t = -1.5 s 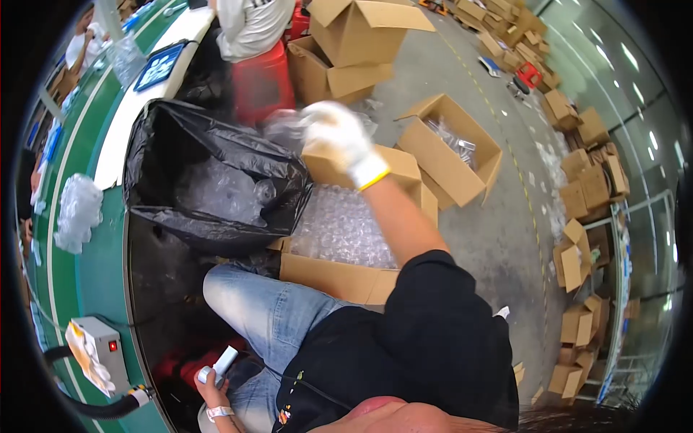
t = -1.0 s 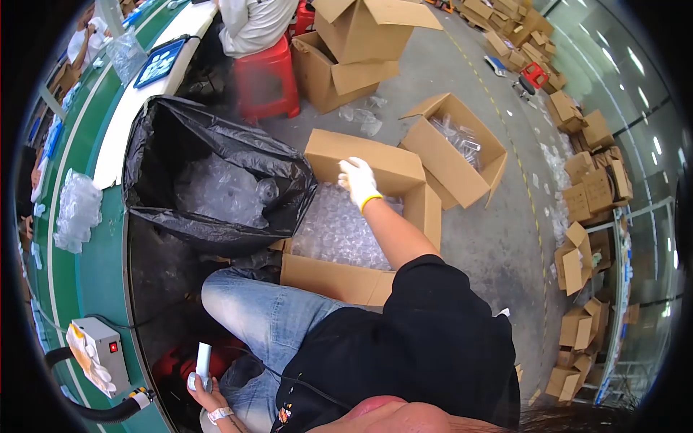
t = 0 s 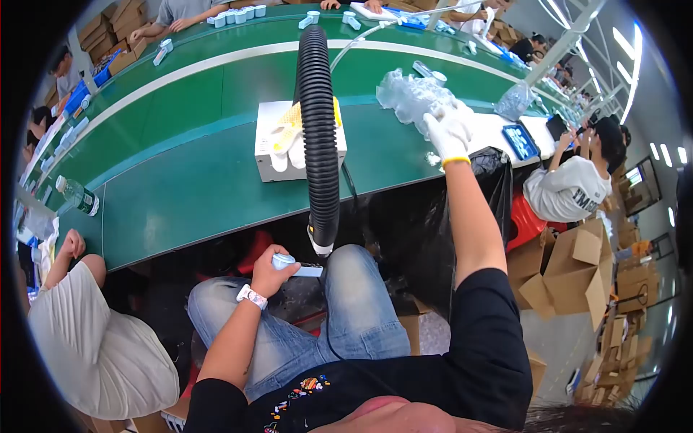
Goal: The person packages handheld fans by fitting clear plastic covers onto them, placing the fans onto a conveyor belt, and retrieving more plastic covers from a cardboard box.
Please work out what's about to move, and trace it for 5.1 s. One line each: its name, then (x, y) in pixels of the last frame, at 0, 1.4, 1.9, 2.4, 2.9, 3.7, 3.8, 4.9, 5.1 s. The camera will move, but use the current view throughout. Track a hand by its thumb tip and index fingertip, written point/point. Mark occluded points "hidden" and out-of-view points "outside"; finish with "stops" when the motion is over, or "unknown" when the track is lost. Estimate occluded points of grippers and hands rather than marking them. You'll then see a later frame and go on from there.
light blue handheld fan: (295, 266) (330, 306) (310, 295) (317, 345) (306, 264) (300, 281) (297, 276) (340, 348) (333, 328)
clear plastic fan cover: hidden (349, 281) (304, 275) (320, 281) (371, 281) (322, 293) (320, 287) (351, 343) (349, 326)
small clear plastic bag: hidden (367, 282) (479, 246) hidden hidden hidden hidden hidden hidden
left hand: (297, 268)/(286, 256) (322, 298)/(317, 253) (300, 302)/(270, 263) (309, 348)/(295, 316) (294, 262)/(285, 235) (285, 268)/(282, 254) (282, 266)/(279, 250) (343, 356)/(340, 344) (331, 340)/(325, 318)
right hand: (431, 117)/(442, 112) (375, 281)/(371, 264) (425, 256)/(435, 239) (315, 289)/(300, 261) (380, 284)/(367, 266) (347, 244)/(314, 250) (343, 250)/(310, 263) (350, 341)/(343, 332) (345, 335)/(335, 316)

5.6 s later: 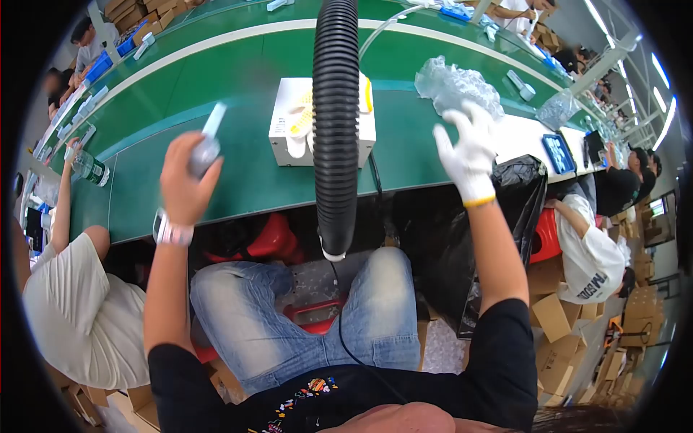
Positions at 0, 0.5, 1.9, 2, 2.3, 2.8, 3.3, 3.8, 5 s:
light blue handheld fan: (207, 145) (212, 72) (241, 79) stops
clear plastic fan cover: (214, 121) hidden (236, 67) (236, 67) (236, 67) (236, 67) (236, 67) (236, 67) hidden
clear plastic fan cover: hidden (429, 63) (319, 247) (331, 253) (337, 246) (330, 257) (367, 228) (426, 142) (429, 139)
small clear plastic bag: hidden (421, 63) (374, 305) (472, 235) (490, 250) hidden hidden hidden hidden
left hand: (212, 161)/(201, 137) (223, 91)/(219, 67) (305, 246)/(304, 238) (305, 247)/(308, 242) (312, 248)/(324, 244) (328, 269)/(338, 267) (322, 272)/(323, 269) (336, 265)/(338, 267) (296, 262)/(295, 256)
right hand: (443, 129)/(450, 116) (433, 66)/(440, 57) (388, 296)/(385, 290) (473, 250)/(464, 248) (489, 256)/(500, 248) (329, 278)/(339, 244) (370, 228)/(374, 211) (422, 130)/(426, 122) (418, 139)/(429, 132)

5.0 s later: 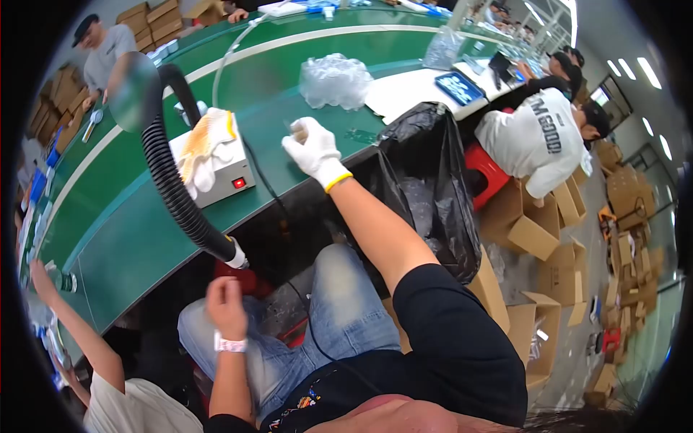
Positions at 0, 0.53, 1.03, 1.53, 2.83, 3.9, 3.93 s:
left hand: (232, 284)/(231, 280) (134, 232)/(119, 225) (140, 235)/(121, 225) stops

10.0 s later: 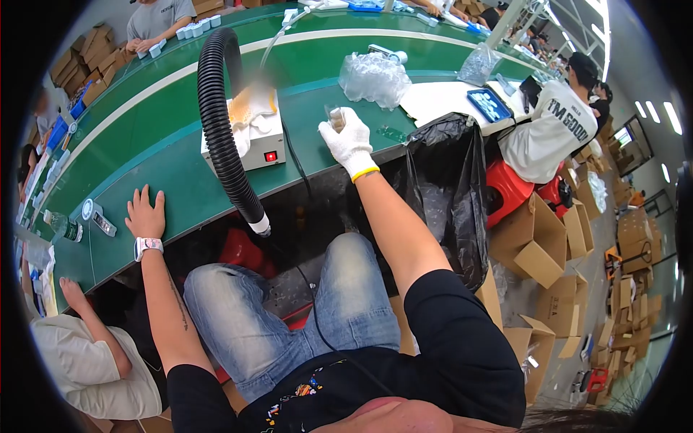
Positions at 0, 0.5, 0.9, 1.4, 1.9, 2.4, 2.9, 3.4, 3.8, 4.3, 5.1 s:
light blue handheld fan: (97, 218) (97, 218) (97, 218) (97, 218) (94, 213) (192, 278) (271, 230) (285, 258) (245, 274) (288, 332) (150, 146)
clear plastic fan cover: (335, 118) (336, 118) (336, 118) (345, 118) (342, 119) (272, 249) (318, 261) (305, 269) (276, 276) (303, 320) (155, 133)
left hand: (159, 195)/(144, 186) (160, 196)/(142, 185) (160, 195)/(143, 187) (158, 197)/(141, 190) (110, 214)/(100, 226) (195, 289)/(202, 273) (277, 229)/(284, 221) (288, 270)/(270, 241) (234, 273)/(222, 241) (293, 334)/(288, 324) (155, 160)/(142, 148)

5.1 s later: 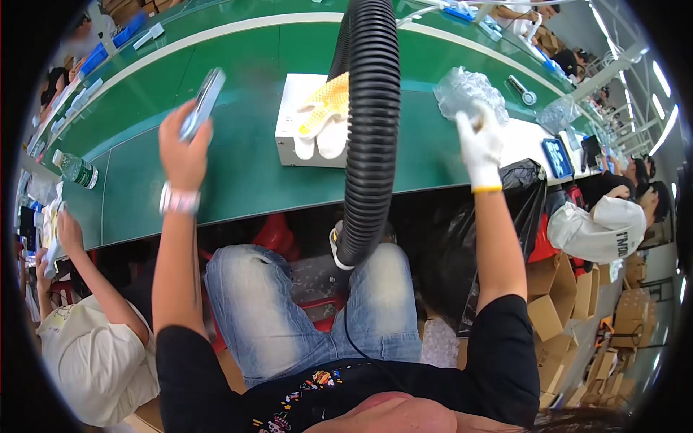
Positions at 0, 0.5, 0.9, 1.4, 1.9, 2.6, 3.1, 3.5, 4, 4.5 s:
light blue handheld fan: (201, 105) (199, 79) (205, 77) stops
clear plastic fan cover: (210, 88) (207, 62) (224, 59) stops
clear plastic fan cover: hidden (470, 115) (366, 257) (335, 269) (265, 262) (231, 98) (253, 181) (308, 280) (338, 266) (242, 243)
small clear plastic bag: hidden (469, 113) (363, 259) (338, 270) (503, 228) hidden hidden hidden hidden hidden
left hand: (204, 124)/(191, 104) (216, 88)/(192, 72) (316, 266)/(320, 250) (336, 270)/(339, 252) (249, 227)/(242, 205) (227, 69)/(224, 72) (235, 143)/(237, 144) (329, 254)/(324, 246) (348, 279)/(343, 269) (271, 246)/(261, 240)
right hand: (457, 120)/(468, 111) (457, 121)/(463, 119) (383, 252)/(395, 224) (323, 291)/(328, 262) (506, 235)/(512, 229) (408, 130)/(419, 115) stops

